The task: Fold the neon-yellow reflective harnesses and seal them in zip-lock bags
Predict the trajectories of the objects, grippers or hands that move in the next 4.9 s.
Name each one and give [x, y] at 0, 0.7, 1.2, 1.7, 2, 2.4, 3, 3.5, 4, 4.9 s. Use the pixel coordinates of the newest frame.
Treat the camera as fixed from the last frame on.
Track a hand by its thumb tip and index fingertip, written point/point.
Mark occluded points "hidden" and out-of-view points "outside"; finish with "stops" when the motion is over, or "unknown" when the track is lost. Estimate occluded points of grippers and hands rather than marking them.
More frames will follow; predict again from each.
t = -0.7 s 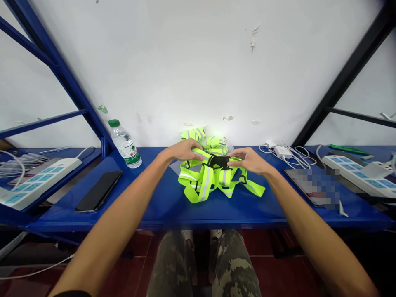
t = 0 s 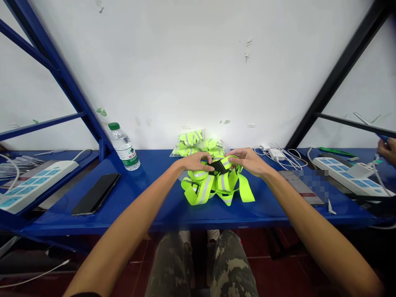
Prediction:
neon-yellow reflective harness with black buckle: [217, 178] [215, 171] [208, 158] [210, 160] [228, 149] [222, 152] [221, 163] [208, 164] [206, 165] [223, 164]
left hand: [218, 171]/[215, 166] [192, 164]/[192, 162] [191, 124]/[193, 130] [211, 143]/[208, 134] [202, 149]/[200, 151] [175, 135]/[175, 130] [231, 162]/[224, 147] [200, 144]/[211, 143] [193, 153]/[189, 154] [195, 151]/[186, 153]
right hand: [226, 160]/[224, 158] [244, 153]/[242, 156] [234, 165]/[229, 163] [222, 142]/[219, 139] [247, 129]/[249, 108] [244, 148]/[236, 144] [226, 135]/[220, 138] [220, 155]/[216, 144] [236, 158]/[249, 163] [257, 146]/[265, 147]

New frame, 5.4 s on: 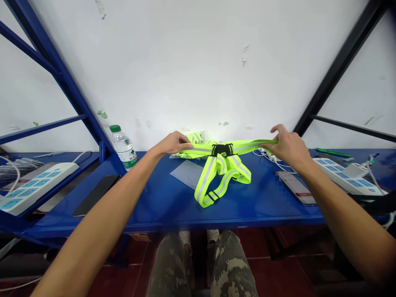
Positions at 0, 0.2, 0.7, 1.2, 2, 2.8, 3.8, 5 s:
neon-yellow reflective harness with black buckle: [222, 163] [222, 170] [219, 163] [210, 169] [219, 159] [231, 108] [216, 176] [216, 177]
left hand: [195, 148]/[191, 150] [193, 157]/[190, 157] [190, 144]/[185, 145] [211, 138]/[207, 135] [220, 163]/[213, 153] [189, 103]/[183, 102] [211, 181]/[207, 168] [213, 172]/[212, 163]

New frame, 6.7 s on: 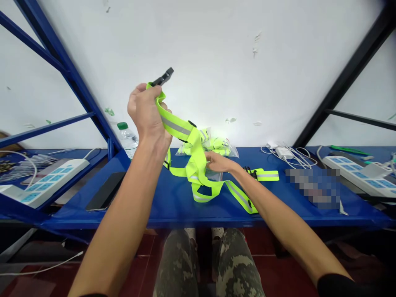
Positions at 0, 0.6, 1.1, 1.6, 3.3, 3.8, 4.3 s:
neon-yellow reflective harness with black buckle: [197, 163] [216, 152] [235, 149] [220, 144] [239, 127] [231, 132] [229, 123]
left hand: [158, 87]/[145, 89] [124, 132]/[135, 129] [203, 148]/[194, 143] [213, 114]/[216, 115] [200, 122]/[207, 110] [178, 112]/[177, 113] [183, 108]/[177, 94]
right hand: [201, 171]/[197, 173] [240, 125]/[241, 125] [244, 83]/[235, 97] [228, 137]/[231, 137] [301, 77]/[293, 70] [274, 102]/[278, 100] [295, 96]/[292, 91]

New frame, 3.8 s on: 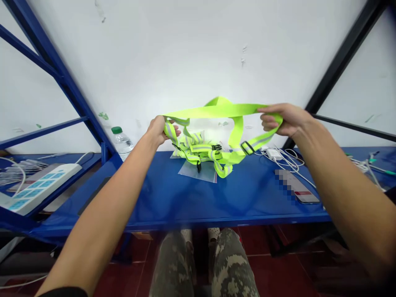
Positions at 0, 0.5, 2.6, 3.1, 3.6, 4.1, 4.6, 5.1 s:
neon-yellow reflective harness with black buckle: [222, 136] [220, 128] [222, 145] [211, 149] [208, 168] [208, 177] [211, 168] [209, 164]
left hand: [172, 117]/[171, 118] [176, 114]/[170, 101] [177, 128]/[174, 126] unknown
right hand: [258, 110]/[262, 108] [277, 104]/[274, 99] [262, 113]/[261, 103] [258, 106]/[260, 109] [228, 144]/[228, 145] [233, 171]/[226, 164] [237, 153]/[236, 146] [230, 151]/[229, 136]

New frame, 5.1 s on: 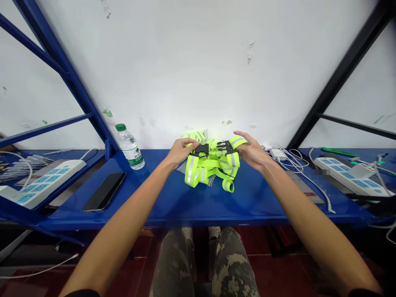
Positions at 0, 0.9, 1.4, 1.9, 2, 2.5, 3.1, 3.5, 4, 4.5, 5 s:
neon-yellow reflective harness with black buckle: [213, 163] [215, 173] [222, 174] [219, 169] [219, 165] [217, 166] [212, 173] [212, 175] [209, 177] [213, 171] [214, 170]
left hand: [201, 143]/[199, 145] [211, 160]/[211, 164] [212, 178]/[209, 173] [196, 161]/[188, 162] [196, 154]/[188, 155] [193, 149]/[181, 151] [194, 158]/[184, 156] [189, 154]/[178, 153] [188, 154]/[178, 156] [183, 153]/[174, 156] [184, 154]/[174, 157]
right hand: [235, 149]/[234, 134] [224, 165]/[224, 157] [239, 161]/[236, 150] [257, 158]/[257, 147] [262, 155]/[260, 147] [272, 144]/[271, 141] [234, 164]/[232, 160] [242, 176]/[239, 172] [239, 179]/[237, 178] [253, 157]/[260, 159] [259, 167]/[252, 159]

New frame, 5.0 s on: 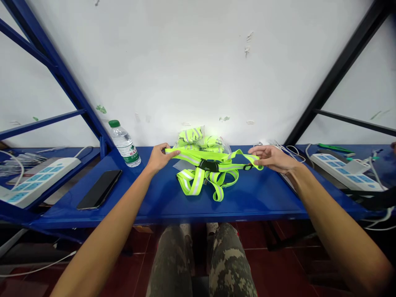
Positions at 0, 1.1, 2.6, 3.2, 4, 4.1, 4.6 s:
neon-yellow reflective harness with black buckle: [210, 167] [211, 174] [214, 169] [215, 159] [213, 159] [212, 164] [214, 167]
left hand: [180, 151]/[170, 155] [187, 155]/[178, 156] [189, 150]/[178, 152] [182, 142]/[172, 146] [178, 141]/[168, 143] [177, 141]/[167, 141] [209, 135]/[198, 129]
right hand: [255, 164]/[249, 156] [238, 173]/[248, 176] [243, 156]/[243, 155] [264, 140]/[264, 137] [254, 145]/[254, 145] [249, 154]/[249, 151] [217, 163]/[213, 148]

